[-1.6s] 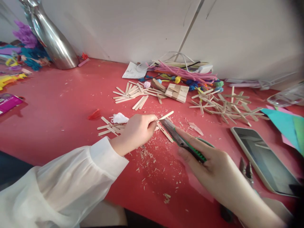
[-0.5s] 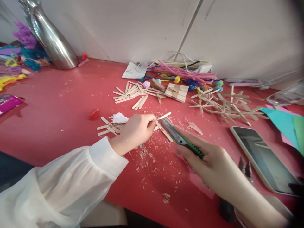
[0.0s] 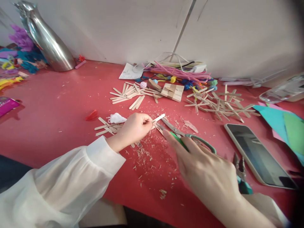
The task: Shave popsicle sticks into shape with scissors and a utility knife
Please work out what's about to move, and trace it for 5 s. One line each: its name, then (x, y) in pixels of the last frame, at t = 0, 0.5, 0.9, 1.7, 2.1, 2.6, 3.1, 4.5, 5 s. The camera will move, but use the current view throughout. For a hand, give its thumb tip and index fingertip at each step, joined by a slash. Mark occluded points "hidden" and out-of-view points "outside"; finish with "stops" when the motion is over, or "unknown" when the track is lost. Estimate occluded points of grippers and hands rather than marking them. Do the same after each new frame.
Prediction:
green and black utility knife: (177, 139) (184, 139) (182, 139) (178, 140) (176, 140) (186, 129) (181, 130) (181, 135) (178, 136)
wooden popsicle stick: (156, 120) (156, 117) (157, 116) (157, 119) (156, 121) (160, 126) (161, 124) (156, 110) (157, 113)
left hand: (149, 124)/(149, 132) (151, 120)/(153, 126) (153, 120)/(152, 124) (150, 123)/(152, 127) (150, 124)/(151, 129) (157, 126)/(154, 129) (173, 131)/(169, 141) (155, 118)/(150, 130) (153, 121)/(147, 130)
right hand: (188, 150)/(166, 132) (180, 142)/(173, 125) (181, 144)/(172, 126) (182, 149)/(167, 131) (186, 153)/(165, 133) (178, 136)/(179, 132) (172, 138)/(181, 148) (178, 141)/(174, 125) (178, 144)/(172, 127)

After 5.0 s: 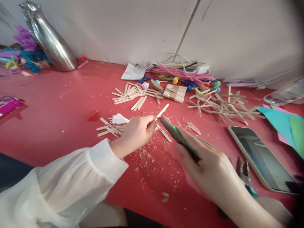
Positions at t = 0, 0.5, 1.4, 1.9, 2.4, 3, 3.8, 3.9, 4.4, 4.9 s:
green and black utility knife: (181, 138) (178, 140) (168, 135) (185, 136) (183, 137) (182, 138) (183, 140) (181, 138) stops

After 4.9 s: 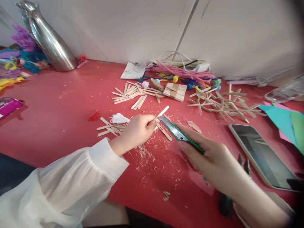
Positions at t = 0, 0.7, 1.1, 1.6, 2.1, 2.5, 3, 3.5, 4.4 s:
wooden popsicle stick: (159, 115) (160, 113) (161, 115) (160, 114) (160, 112) (153, 109) (166, 131) (167, 136) (163, 120)
left hand: (155, 120)/(147, 128) (157, 119)/(151, 129) (156, 121)/(150, 130) (159, 121)/(152, 132) (160, 123)/(155, 132) (155, 118)/(156, 113) (173, 135)/(172, 137) (172, 137)/(172, 143) (162, 124)/(158, 133)
right hand: (180, 142)/(174, 127) (182, 141)/(177, 125) (180, 141)/(175, 127) (180, 143)/(176, 126) (185, 143)/(176, 126) (182, 141)/(181, 130) (174, 142)/(175, 133) (172, 147)/(172, 129) unknown

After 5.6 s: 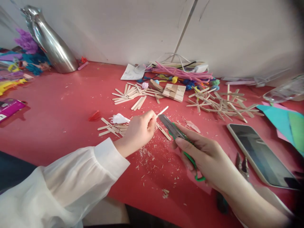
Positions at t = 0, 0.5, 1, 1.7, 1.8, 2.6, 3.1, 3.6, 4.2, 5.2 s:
green and black utility knife: (181, 140) (179, 136) (183, 135) (179, 138) (181, 139) (181, 135) (180, 141) (185, 133) (189, 131) (181, 134)
wooden popsicle stick: (159, 114) (159, 114) (156, 114) (158, 119) (157, 119) (158, 114) (159, 114) (155, 110) (169, 131) (157, 113)
left hand: (156, 119)/(156, 126) (156, 120)/(154, 128) (154, 117)/(152, 124) (152, 120)/(149, 128) (152, 120)/(149, 128) (153, 117)/(148, 123) (153, 117)/(151, 123) (150, 112)/(149, 120) (167, 132)/(166, 136) (152, 116)/(149, 122)
right hand: (176, 137)/(170, 125) (178, 142)/(174, 125) (180, 142)/(176, 124) (183, 146)/(171, 128) (180, 144)/(173, 127) (178, 141)/(175, 124) (176, 138)/(169, 126) (180, 141)/(177, 123) (183, 126)/(184, 135) (179, 139)/(173, 125)

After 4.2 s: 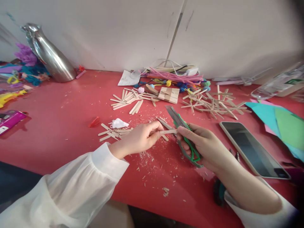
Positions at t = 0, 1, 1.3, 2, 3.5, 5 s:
green and black utility knife: (183, 132) (177, 134) (177, 135) (176, 137) (178, 142) (176, 142)
wooden popsicle stick: (166, 132) (153, 117) (153, 118) (154, 121) (156, 115) (153, 111)
left hand: (164, 133)/(164, 137) (149, 119)/(147, 125) (149, 120)/(146, 126) (149, 121)/(146, 128) (152, 118)/(151, 124) (156, 120)/(155, 129)
right hand: (178, 127)/(180, 135) (175, 139)/(170, 126) (178, 140)/(171, 126) (183, 140)/(172, 128) (173, 135)/(165, 130) (172, 138)/(164, 133)

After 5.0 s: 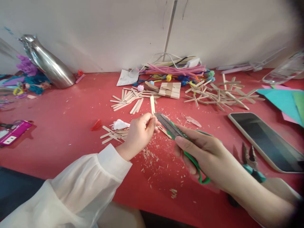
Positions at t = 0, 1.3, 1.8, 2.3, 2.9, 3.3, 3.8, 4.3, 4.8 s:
green and black utility knife: (181, 141) (182, 130) (182, 134) (183, 132) (181, 133) (175, 136) (175, 135) (187, 127) (188, 126)
wooden popsicle stick: (153, 109) (151, 112) (155, 117) (153, 117) (154, 118) (154, 121) (154, 121) (155, 119) (163, 130)
left hand: (157, 119)/(156, 128) (154, 119)/(155, 127) (152, 121)/(154, 127) (152, 120)/(151, 125) (150, 121)/(151, 126) (150, 124)/(151, 129) (149, 124)/(150, 129) (150, 121)/(149, 127) (162, 131)/(163, 132)
right hand: (175, 136)/(166, 131) (179, 135)/(175, 125) (180, 139)/(176, 126) (181, 138)/(178, 124) (179, 139)/(175, 127) (180, 143)/(171, 128) (181, 142)/(171, 127) (184, 133)/(183, 119) (178, 129)/(186, 135)

